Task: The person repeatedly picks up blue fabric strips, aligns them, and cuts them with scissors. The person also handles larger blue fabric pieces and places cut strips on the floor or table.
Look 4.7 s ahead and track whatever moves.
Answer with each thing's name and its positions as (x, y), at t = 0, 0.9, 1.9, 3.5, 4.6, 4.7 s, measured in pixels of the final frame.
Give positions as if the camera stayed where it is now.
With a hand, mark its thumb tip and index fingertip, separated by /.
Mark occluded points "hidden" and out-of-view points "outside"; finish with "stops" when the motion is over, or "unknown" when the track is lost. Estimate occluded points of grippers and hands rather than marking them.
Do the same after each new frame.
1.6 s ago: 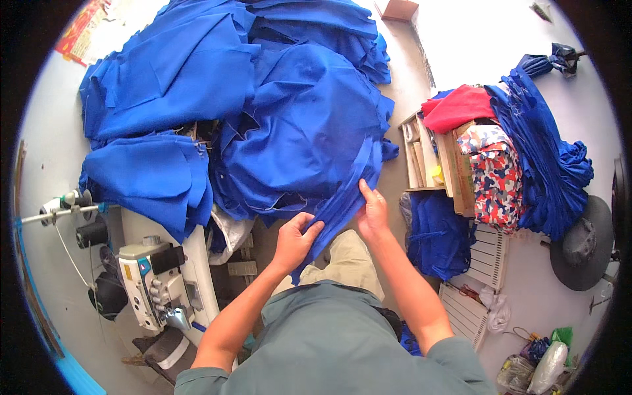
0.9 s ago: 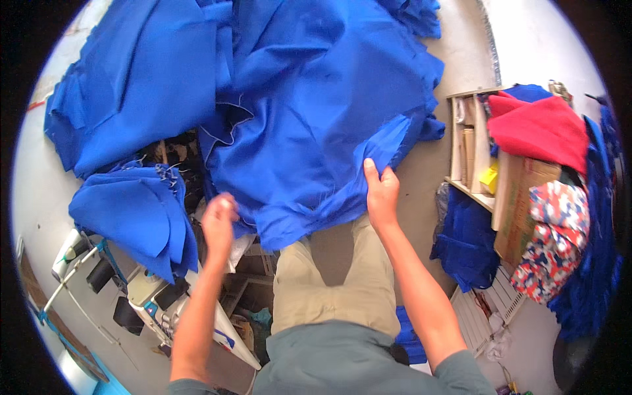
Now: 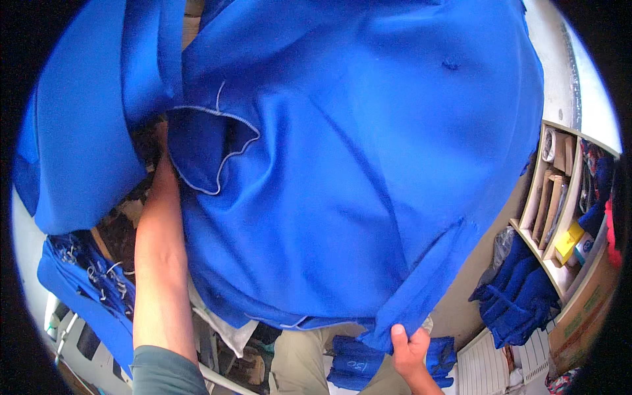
blue fabric strip: (415, 291) (474, 361) outside outside outside outside
left hand: (174, 116)/(174, 119) (181, 165)/(176, 170) outside outside outside outside
right hand: (396, 324)/(391, 332) outside/(439, 391) outside outside outside outside

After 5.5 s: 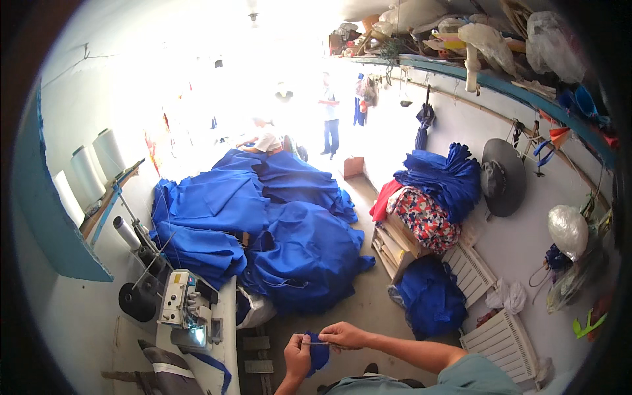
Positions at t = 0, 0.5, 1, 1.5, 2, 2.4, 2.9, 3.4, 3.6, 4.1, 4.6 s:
blue fabric strip: (317, 354) (319, 348) (315, 348) (315, 340) (281, 326) (270, 294) (297, 301) (309, 318) (309, 322) (307, 307) (303, 311)
metal scissors: (324, 344) (330, 344) (333, 339) (325, 330) (357, 238) (360, 217) (328, 289) (329, 304) (328, 297) (334, 286) (329, 298)
left hand: (307, 336)/(309, 342) (305, 334)/(309, 339) (300, 329)/(303, 334) (298, 325)/(300, 329) (275, 290)/(272, 294) (263, 274)/(261, 281) (286, 277)/(285, 282) (299, 291)/(303, 297) (296, 292)/(303, 295) (296, 294)/(296, 301) (286, 288)/(295, 291)
right hand: (320, 336)/(321, 343) (323, 337)/(326, 345) (319, 329)/(321, 338) (315, 340)/(318, 336) (347, 237)/(348, 240) (343, 216)/(335, 214) (316, 289)/(311, 286) (314, 302)/(315, 305) (314, 297)/(318, 303) (324, 281)/(320, 286) (315, 298)/(317, 302)

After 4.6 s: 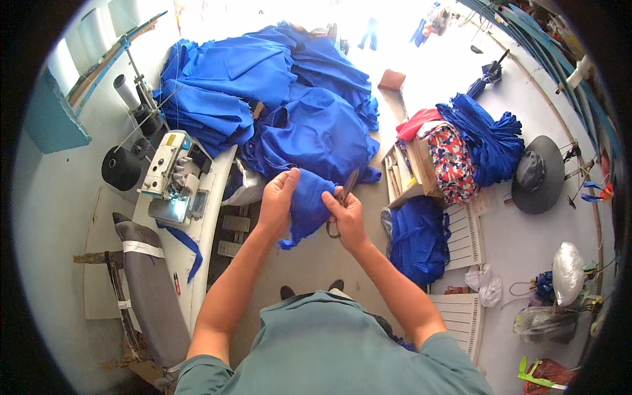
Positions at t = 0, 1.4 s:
blue fabric strip: (307, 205) (316, 224)
left hand: (296, 172)/(305, 179) (307, 198)/(308, 201)

